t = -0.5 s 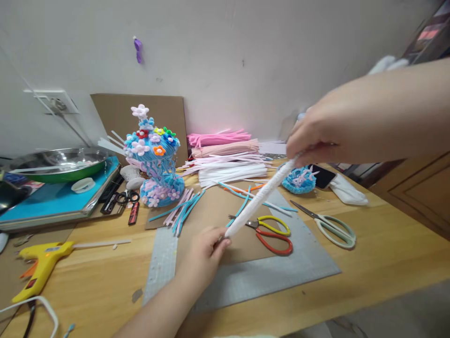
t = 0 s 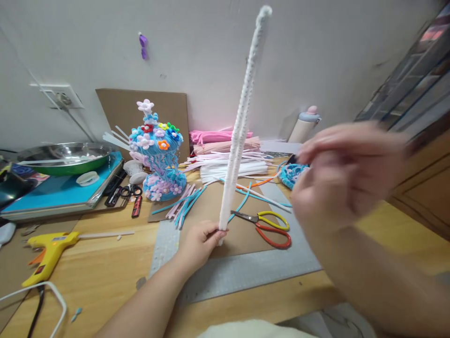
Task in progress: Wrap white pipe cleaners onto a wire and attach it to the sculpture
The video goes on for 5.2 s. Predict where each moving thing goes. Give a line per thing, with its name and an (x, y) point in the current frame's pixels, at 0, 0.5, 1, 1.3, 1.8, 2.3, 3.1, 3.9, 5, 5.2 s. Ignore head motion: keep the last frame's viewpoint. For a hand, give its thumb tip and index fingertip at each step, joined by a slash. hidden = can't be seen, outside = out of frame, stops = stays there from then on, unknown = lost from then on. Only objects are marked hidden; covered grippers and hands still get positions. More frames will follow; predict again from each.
bundle of long white pipe cleaners: (238, 146) (237, 144) (241, 148) (238, 153) (229, 169) (223, 176) (216, 176) (214, 176) (227, 241) (229, 243)
left hand: (225, 232)/(229, 235) (224, 231)/(225, 246) (225, 232)/(226, 247) (224, 226)/(225, 220) (254, 42)/(267, 52) (263, 7)/outside unknown

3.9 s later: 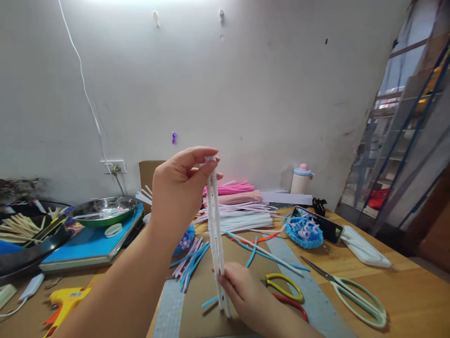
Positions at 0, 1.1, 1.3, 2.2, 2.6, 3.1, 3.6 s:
bundle of long white pipe cleaners: (216, 239) (230, 304) (235, 308) (271, 300) (267, 262) (273, 260) (265, 268)
left hand: (218, 161)/(217, 153) (198, 263)/(195, 258) (203, 266)/(198, 263) (207, 269)/(208, 256) (234, 305)/(252, 321) (236, 315)/(237, 299) (235, 301)/(242, 313)

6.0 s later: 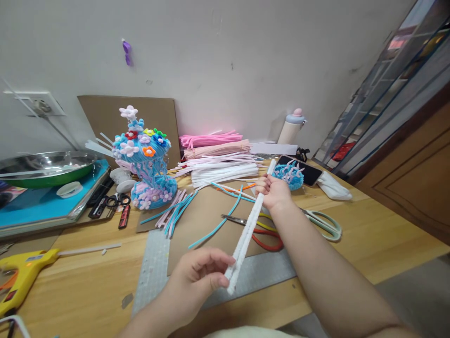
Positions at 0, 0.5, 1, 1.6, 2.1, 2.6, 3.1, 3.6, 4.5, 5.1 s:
bundle of long white pipe cleaners: (252, 222) (235, 184) (236, 268) (240, 281) (238, 276) (238, 280) (230, 272) (260, 209) (195, 243) (159, 220)
left hand: (232, 280)/(233, 266) (191, 226)/(193, 215) (191, 230)/(211, 240) (197, 236)/(203, 261) (194, 233)/(215, 248) (197, 237)/(209, 257) (187, 226)/(192, 241) (220, 249)/(224, 233) (171, 261)/(177, 249) (157, 227)/(160, 222)

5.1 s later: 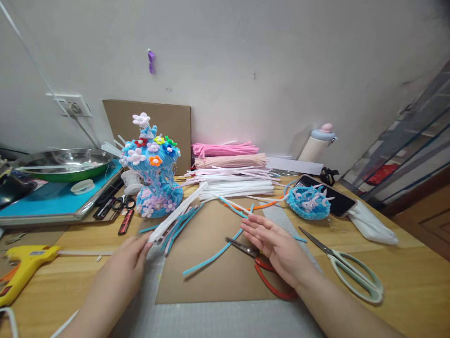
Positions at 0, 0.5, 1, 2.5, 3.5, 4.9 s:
bundle of long white pipe cleaners: (158, 233) (191, 261) (216, 252) (195, 238) (198, 244) (199, 244)
left hand: (154, 242)/(159, 235) (184, 270)/(194, 257) (191, 272)/(203, 249) (155, 216)/(143, 198) (147, 177)/(150, 174) (176, 206)/(152, 193)
right hand: (253, 227)/(250, 217) (254, 224)/(248, 224) (297, 204)/(291, 209) (244, 212)/(242, 211) (246, 218)/(243, 219) (246, 219)/(244, 219)

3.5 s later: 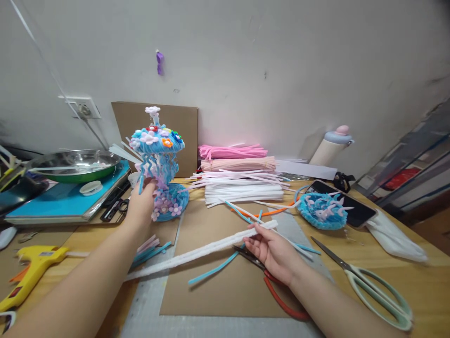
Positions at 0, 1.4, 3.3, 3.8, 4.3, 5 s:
bundle of long white pipe cleaners: (204, 251) (205, 250) (208, 244) (211, 241) (215, 245) (192, 236)
left hand: (154, 180)/(157, 177) (182, 209)/(158, 195) (178, 213)/(164, 201) (175, 212)/(165, 193) (194, 255)/(197, 258) (185, 244)/(184, 250)
right hand: (255, 226)/(252, 227) (255, 227)/(253, 226) (260, 223)/(256, 222) (263, 219)/(259, 217) unknown

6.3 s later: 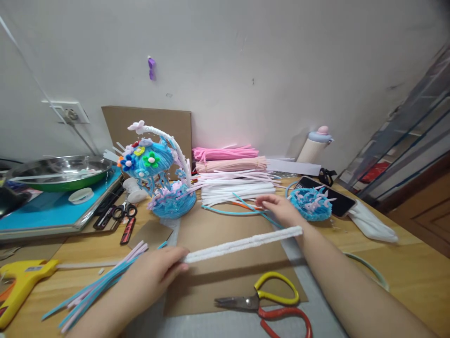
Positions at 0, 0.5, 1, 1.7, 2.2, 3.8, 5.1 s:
bundle of long white pipe cleaners: (214, 252) (214, 232) stops
straight blue pipe cleaner: (271, 221) (279, 224) stops
single white pipe cleaner: (264, 213) (275, 211) (275, 211) (275, 211) (275, 211) (275, 211) hidden
left hand: (187, 263)/(186, 269) (193, 234)/(191, 237) (211, 261)/(214, 230) (196, 215)/(194, 200) (182, 152)/(174, 152) (227, 265)/(234, 244) unknown
right hand: (258, 199)/(254, 198) (245, 238)/(234, 228) (236, 236)/(225, 223) unknown

